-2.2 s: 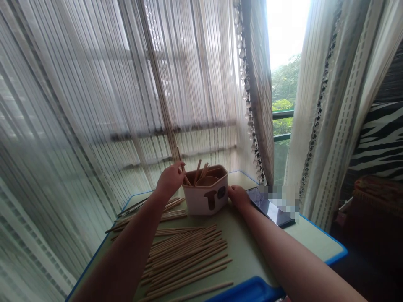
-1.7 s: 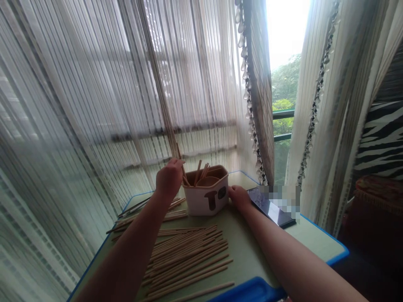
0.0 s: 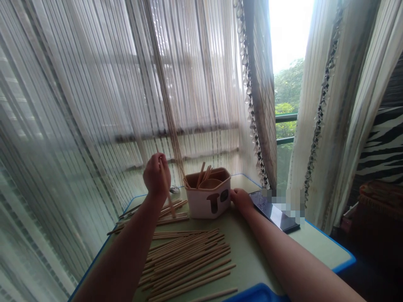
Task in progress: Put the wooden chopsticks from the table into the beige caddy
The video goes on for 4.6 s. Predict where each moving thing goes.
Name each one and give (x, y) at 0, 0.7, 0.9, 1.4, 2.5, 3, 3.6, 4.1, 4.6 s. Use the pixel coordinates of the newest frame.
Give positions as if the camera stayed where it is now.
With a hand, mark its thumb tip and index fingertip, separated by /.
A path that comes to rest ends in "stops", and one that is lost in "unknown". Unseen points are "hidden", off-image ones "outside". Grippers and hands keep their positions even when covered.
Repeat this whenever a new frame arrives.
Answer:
wooden chopstick: (167, 186) (161, 163) (167, 166) (167, 164) (187, 182) (184, 177) (185, 179) (191, 183) (188, 180)
left hand: (164, 157)/(163, 156) (193, 166)/(194, 174) (195, 167)/(195, 178) (188, 162)/(184, 166) (185, 160)/(183, 165) (185, 162)/(180, 164) (192, 164)/(183, 164) (194, 164)/(188, 164) (195, 165)/(191, 172)

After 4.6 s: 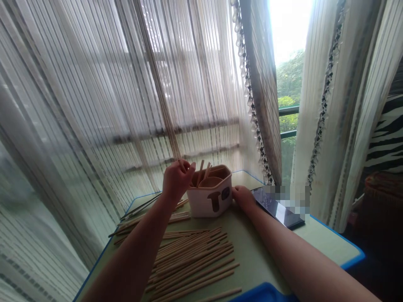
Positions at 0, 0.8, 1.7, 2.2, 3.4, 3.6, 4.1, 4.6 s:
wooden chopstick: (188, 180) (182, 174) hidden hidden hidden hidden hidden (177, 175)
left hand: (194, 164)/(191, 171) (186, 162)/(183, 162) (199, 170)/(197, 169) (202, 171)/(200, 168) (195, 169)/(195, 154) (196, 169)/(196, 156) (195, 169)/(196, 157) (170, 161)/(165, 151)

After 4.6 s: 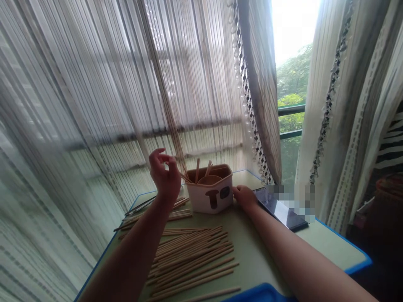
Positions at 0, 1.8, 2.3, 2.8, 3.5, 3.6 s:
left hand: (172, 159)/(167, 150) (177, 207)/(179, 201) unknown

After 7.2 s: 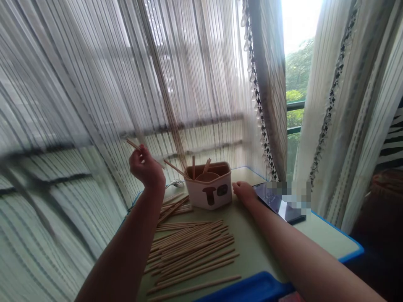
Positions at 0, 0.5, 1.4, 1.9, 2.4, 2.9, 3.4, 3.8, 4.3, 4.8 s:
plastic-wrapped pale chopsticks: (153, 159) (160, 142) (193, 157) (242, 201) (226, 178) (201, 165) (184, 156) (195, 163) (196, 169) (197, 175)
left hand: (143, 148)/(145, 146) (153, 139)/(129, 132) (189, 149)/(172, 138) (251, 211)/(250, 206) (232, 181)/(234, 172) (198, 158)/(195, 153) (179, 148)/(176, 144) (194, 153)/(192, 149) (203, 161)/(195, 149) (154, 167)/(148, 166)

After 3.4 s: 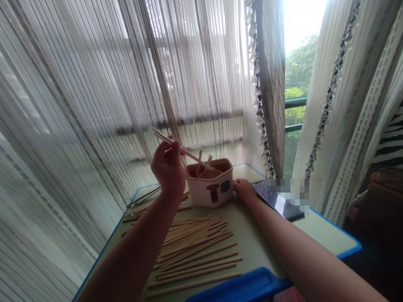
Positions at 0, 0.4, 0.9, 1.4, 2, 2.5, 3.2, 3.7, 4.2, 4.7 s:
plastic-wrapped pale chopsticks: (184, 152) (196, 159) (197, 165) (197, 172) stops
plastic-wrapped pale chopsticks: hidden hidden hidden hidden hidden hidden hidden (192, 202) (201, 202) (189, 212)
left hand: (179, 144)/(176, 140) (194, 149)/(192, 145) (204, 158)/(195, 145) (153, 164)/(147, 162) (182, 207)/(186, 204) (188, 209)/(187, 208) (203, 205)/(206, 201) (195, 203)/(196, 196) (199, 206)/(202, 198) (192, 211)/(185, 214)

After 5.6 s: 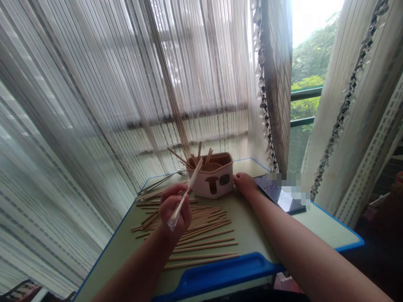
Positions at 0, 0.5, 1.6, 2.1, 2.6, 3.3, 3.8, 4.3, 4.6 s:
plastic-wrapped pale chopsticks: (188, 191) (206, 185) (193, 176) (207, 189) stops
left hand: (187, 196)/(182, 199) (201, 200)/(207, 195) (191, 182)/(191, 181) (204, 200)/(207, 191) stops

